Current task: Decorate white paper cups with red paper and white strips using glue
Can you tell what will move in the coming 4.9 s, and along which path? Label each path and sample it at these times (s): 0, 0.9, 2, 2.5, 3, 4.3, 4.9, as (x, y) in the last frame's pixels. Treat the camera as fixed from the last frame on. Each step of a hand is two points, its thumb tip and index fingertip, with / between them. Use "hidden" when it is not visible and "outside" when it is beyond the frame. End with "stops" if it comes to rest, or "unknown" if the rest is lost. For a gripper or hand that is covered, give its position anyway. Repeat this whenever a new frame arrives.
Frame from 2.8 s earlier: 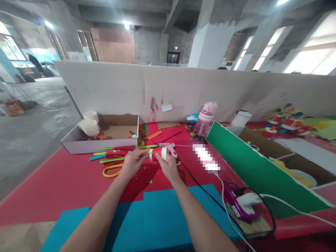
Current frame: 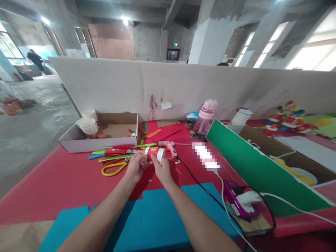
left hand: (147, 155)/(144, 155) (148, 155)/(144, 156) (146, 162)/(142, 158) (150, 157)/(152, 154) (153, 162)/(154, 163) (150, 158)/(153, 156) (147, 157)/(149, 158)
right hand: (152, 154)/(150, 155) (152, 154)/(151, 156) (149, 157)/(147, 158) (157, 152)/(155, 156) stops

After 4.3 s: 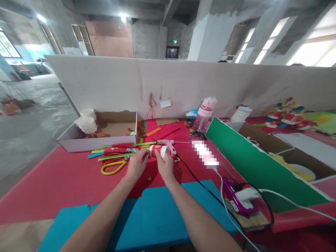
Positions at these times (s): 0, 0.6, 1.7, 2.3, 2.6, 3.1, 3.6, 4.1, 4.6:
left hand: (149, 156)/(151, 154) (146, 156)/(148, 156) (150, 155)/(147, 159) (148, 156)/(145, 163) (150, 155)/(152, 151) (148, 155)/(152, 153) (148, 152)/(148, 155) (148, 153)/(149, 157) (150, 157)/(151, 160)
right hand: (156, 150)/(156, 151) (154, 151)/(155, 151) (161, 147)/(159, 148) (159, 148)/(159, 145) (160, 147)/(158, 146) (158, 149)/(155, 151) (156, 150)/(155, 153) (156, 151)/(156, 155) (164, 146)/(162, 147)

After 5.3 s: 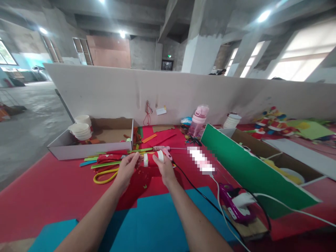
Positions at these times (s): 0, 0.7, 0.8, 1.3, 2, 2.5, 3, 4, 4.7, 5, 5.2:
red and white paper cup: (153, 160) (149, 174) (147, 175) (141, 158) (141, 163) (141, 164) (139, 166) (140, 166) (139, 163) (139, 166) (139, 167)
left hand: (140, 154)/(143, 157) (143, 161)/(147, 153) (145, 166)/(148, 158) (142, 159)/(143, 157) (144, 168)/(144, 170) (143, 166)/(144, 166) (143, 165)/(141, 165) (143, 165)/(143, 165) (140, 161)/(140, 161) (142, 164)/(142, 165) (143, 164)/(142, 164)
right hand: (152, 156)/(151, 157) (152, 162)/(149, 165) (148, 166)/(149, 168) (151, 157)/(149, 154) (145, 170)/(142, 158) (147, 169)/(142, 160) (145, 171)/(140, 158) (145, 172)/(143, 165) (148, 165)/(143, 163) (144, 172)/(142, 167) (145, 171)/(142, 169)

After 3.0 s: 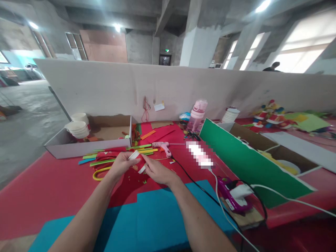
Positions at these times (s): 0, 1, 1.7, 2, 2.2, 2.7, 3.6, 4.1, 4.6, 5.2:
red and white paper cup: (138, 162) (139, 162) (137, 159) (138, 162) (138, 163) (137, 159) (138, 158) stops
left hand: (142, 161)/(140, 161) (141, 161)/(142, 161) (138, 157)/(139, 157) (141, 160)/(141, 161) (141, 160)/(141, 160) (138, 155)/(138, 156) (139, 154)/(139, 155) stops
right hand: (144, 167)/(138, 155) (144, 168)/(141, 161) (147, 161)/(141, 159) (143, 167)/(141, 162) (144, 167)/(141, 165) (147, 160)/(142, 158) (152, 158)/(145, 158) (148, 157)/(145, 158) stops

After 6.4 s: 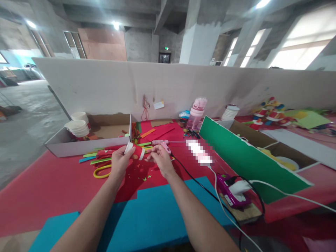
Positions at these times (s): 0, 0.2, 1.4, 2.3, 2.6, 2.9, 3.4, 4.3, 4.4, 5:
red and white paper cup: (135, 151) (136, 151) (138, 151) (138, 146) (150, 148) (147, 155) stops
left hand: (135, 148)/(136, 148) (136, 149)/(136, 148) (137, 148)/(136, 148) (135, 151)/(136, 147) (142, 153)/(143, 151) (140, 150)/(141, 148) (142, 153)/(145, 152) (141, 152)/(142, 152) (140, 151)/(142, 151) (142, 154)/(144, 154)
right hand: (152, 152)/(152, 151) (151, 154)/(147, 152) (151, 149)/(151, 151) (150, 148)/(148, 144) (153, 147)/(155, 139) (145, 155)/(147, 144) stops

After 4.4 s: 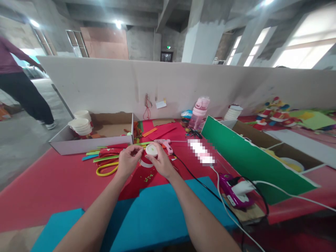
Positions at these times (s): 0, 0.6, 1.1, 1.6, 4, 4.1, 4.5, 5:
red and white paper cup: (150, 155) (150, 156) (150, 156) (150, 158) hidden (66, 165) stops
stack of paper cups: (81, 127) (81, 127) (81, 127) (81, 127) (81, 127) (81, 127) (85, 126) (87, 117)
right hand: (147, 154)/(149, 144) (147, 156)/(148, 145) (147, 156)/(149, 145) (150, 152)/(150, 145) (148, 157)/(141, 155) (148, 156)/(142, 153) (147, 158)/(141, 156) (146, 155)/(144, 147)

